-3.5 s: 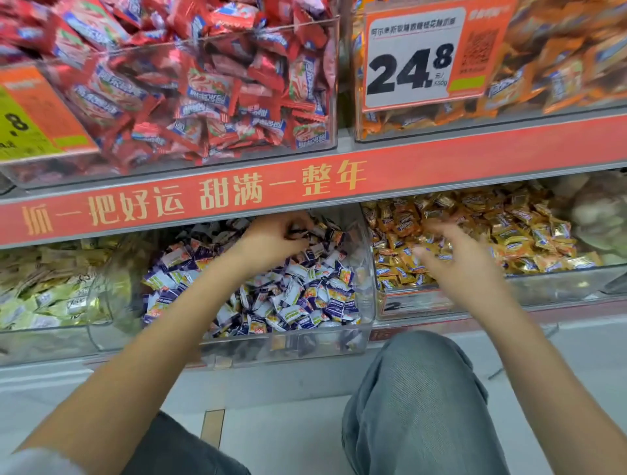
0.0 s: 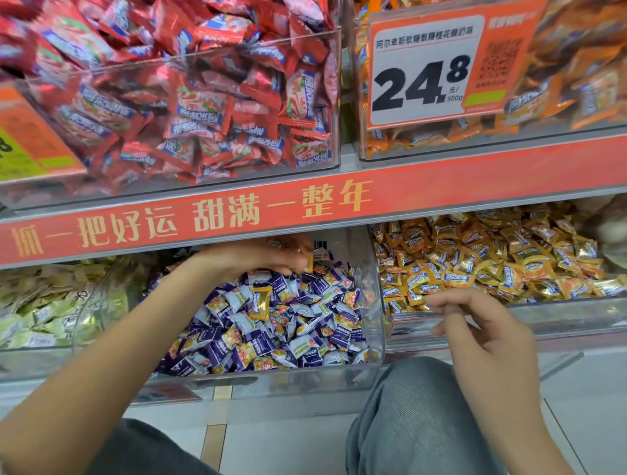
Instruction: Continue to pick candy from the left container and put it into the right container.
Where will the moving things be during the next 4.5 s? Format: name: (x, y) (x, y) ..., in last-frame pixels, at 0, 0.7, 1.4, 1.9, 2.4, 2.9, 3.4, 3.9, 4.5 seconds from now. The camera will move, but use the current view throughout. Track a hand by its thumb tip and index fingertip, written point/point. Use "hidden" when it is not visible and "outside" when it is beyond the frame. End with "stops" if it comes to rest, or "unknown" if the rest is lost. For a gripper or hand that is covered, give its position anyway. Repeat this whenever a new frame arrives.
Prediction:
gold wrapped candy: (307, 260) (350, 329) hidden hidden hidden hidden hidden hidden hidden
left hand: (322, 275)/(316, 261) (340, 346)/(334, 308) (261, 328)/(266, 300) (328, 358)/(359, 298) (275, 315)/(290, 297) (284, 313)/(291, 277) (292, 271)/(281, 221) (305, 264)/(309, 227) (248, 320)/(271, 281)
right hand: (443, 308)/(424, 305) (338, 337)/(320, 320) (349, 286)/(326, 276) (366, 274)/(347, 270) (362, 273)/(345, 271) (327, 301)/(304, 284) (306, 313)/(297, 307) (318, 299)/(300, 281) (337, 314)/(303, 300)

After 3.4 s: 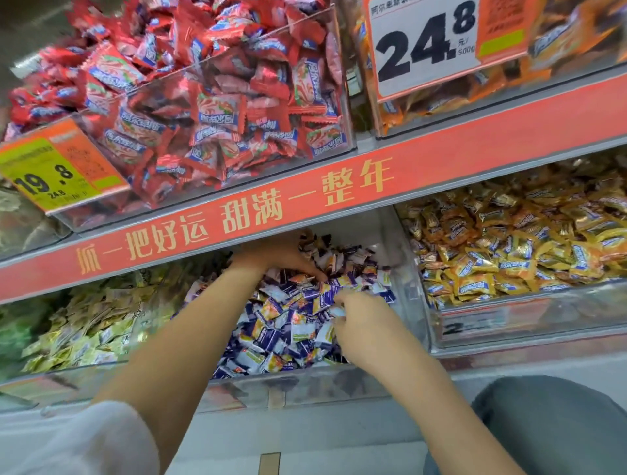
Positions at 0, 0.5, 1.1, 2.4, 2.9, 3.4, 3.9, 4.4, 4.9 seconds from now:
clear bin of purple candies: (294, 318) (294, 318) (294, 318) (269, 333) (261, 336) (260, 338) (267, 335) (257, 336) (261, 333)
left hand: (328, 278)/(314, 231) (341, 270)/(341, 233) (286, 326)/(306, 286) (216, 375)/(207, 382) (215, 385)/(212, 382) (214, 393)/(212, 379) (217, 391)/(201, 394) (202, 384)/(214, 382) (214, 381)/(203, 392)
right hand: (345, 316)/(335, 311) (354, 298)/(334, 280) (377, 313)/(338, 299) (307, 311)/(315, 285) (335, 318)/(334, 292) (325, 266)/(330, 258) (291, 320)/(265, 321) (303, 316)/(280, 309) (280, 374)/(233, 361)

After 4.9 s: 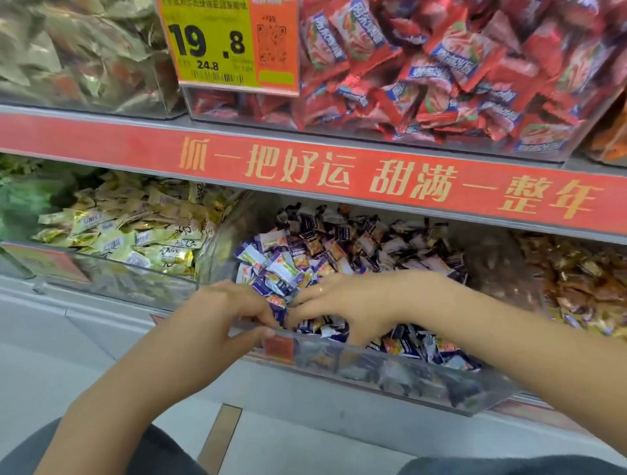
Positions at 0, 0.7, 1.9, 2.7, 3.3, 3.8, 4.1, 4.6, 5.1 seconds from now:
clear bin of purple candies: (358, 309) (360, 304) (353, 303) (358, 305) (358, 309) (367, 305) (363, 306) (372, 312) (367, 314)
left hand: (276, 334)/(273, 344) (288, 335)/(283, 335) (285, 331)/(288, 342) (238, 335)/(244, 332) (230, 336)/(230, 339) (238, 335)/(242, 335) (255, 331)/(252, 342) (255, 340)/(252, 349) (248, 334)/(242, 350)
right hand: (333, 351)/(282, 318) (339, 318)/(288, 312) (431, 244)/(427, 226) (276, 309)/(234, 290) (344, 301)/(327, 284) (345, 243)/(336, 236) (298, 262)/(302, 207) (326, 304)/(295, 280) (399, 320)/(372, 300)

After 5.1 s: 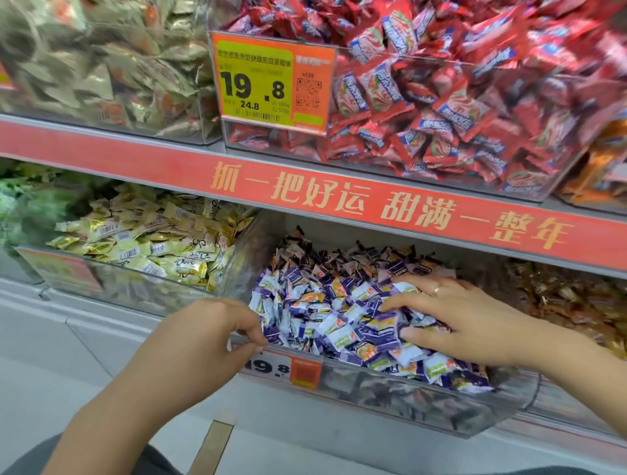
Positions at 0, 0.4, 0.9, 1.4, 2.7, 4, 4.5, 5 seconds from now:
gold wrapped candy: hidden hidden hidden hidden hidden (379, 248) (475, 278) hidden
left hand: (265, 343)/(261, 356) (288, 259)/(312, 251) (301, 238)/(303, 238) (322, 258)/(326, 263) (388, 292)/(378, 284) (381, 233)/(376, 219) (406, 294)/(402, 289) (396, 316)/(408, 293)
right hand: (403, 333)/(377, 315) (393, 295)/(371, 291) (385, 298)/(366, 288) (389, 294)/(375, 288) (378, 330)/(363, 297) (397, 310)/(387, 309) (463, 288)/(465, 269) (490, 289)/(470, 278)

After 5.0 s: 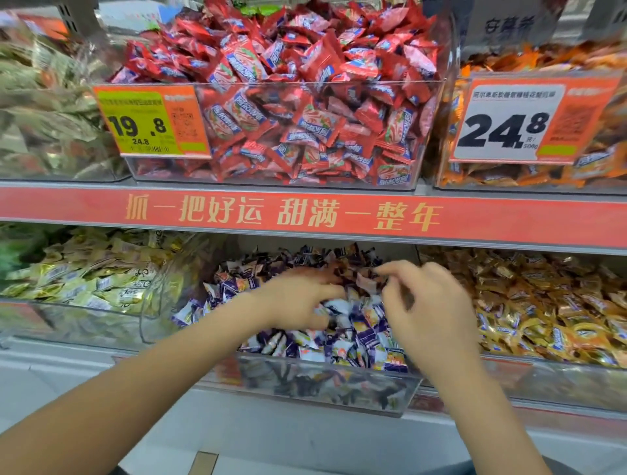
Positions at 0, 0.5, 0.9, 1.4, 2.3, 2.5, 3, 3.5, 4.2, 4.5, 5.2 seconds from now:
left hand: (334, 316)/(347, 292) (350, 278)/(341, 263) (348, 271)/(341, 259) (276, 328)/(273, 325) (325, 348)/(363, 330) (304, 325)/(333, 309) (281, 281)/(290, 261) (167, 372)/(177, 345) (164, 355)/(164, 350) (166, 351)/(167, 350) (174, 352)/(175, 346)
right hand: (390, 276)/(375, 268) (358, 280)/(341, 275) (352, 283)/(341, 275) (376, 274)/(359, 265) (392, 265)/(388, 236) (392, 266)/(387, 238) (371, 269)/(360, 257) (298, 320)/(273, 313) (245, 349)/(202, 339) (307, 317)/(280, 310) (243, 282)/(241, 245)

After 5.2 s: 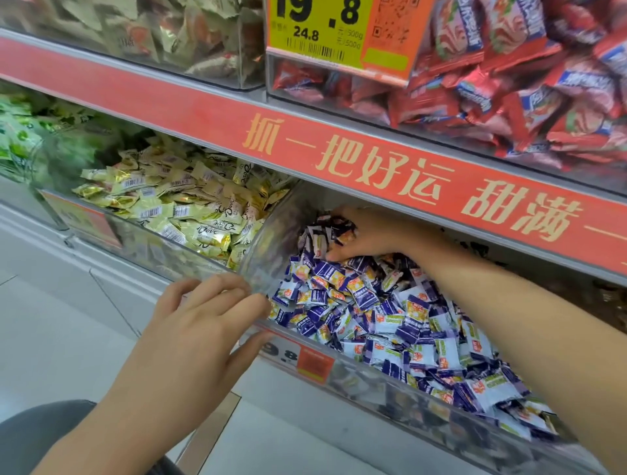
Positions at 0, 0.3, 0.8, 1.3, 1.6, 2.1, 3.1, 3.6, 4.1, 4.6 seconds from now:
gold wrapped candy: hidden hidden hidden (398, 274) (570, 310) outside hidden hidden hidden hidden
left hand: (267, 332)/(263, 320) (269, 329)/(263, 321) (269, 330)/(259, 322) (283, 347)/(276, 334) (348, 301)/(361, 289) (347, 265)/(341, 255) (318, 355)/(326, 350) (305, 348)/(304, 351) (303, 354)/(298, 358) (300, 347)/(296, 345)
right hand: (330, 254)/(331, 207) (344, 297)/(337, 275) (364, 314)/(353, 293) (390, 265)/(389, 260) (560, 313)/(557, 287) (614, 396)/outside (522, 342)/(493, 317) (325, 297)/(326, 270) (323, 224)/(337, 204) (323, 271)/(318, 223)

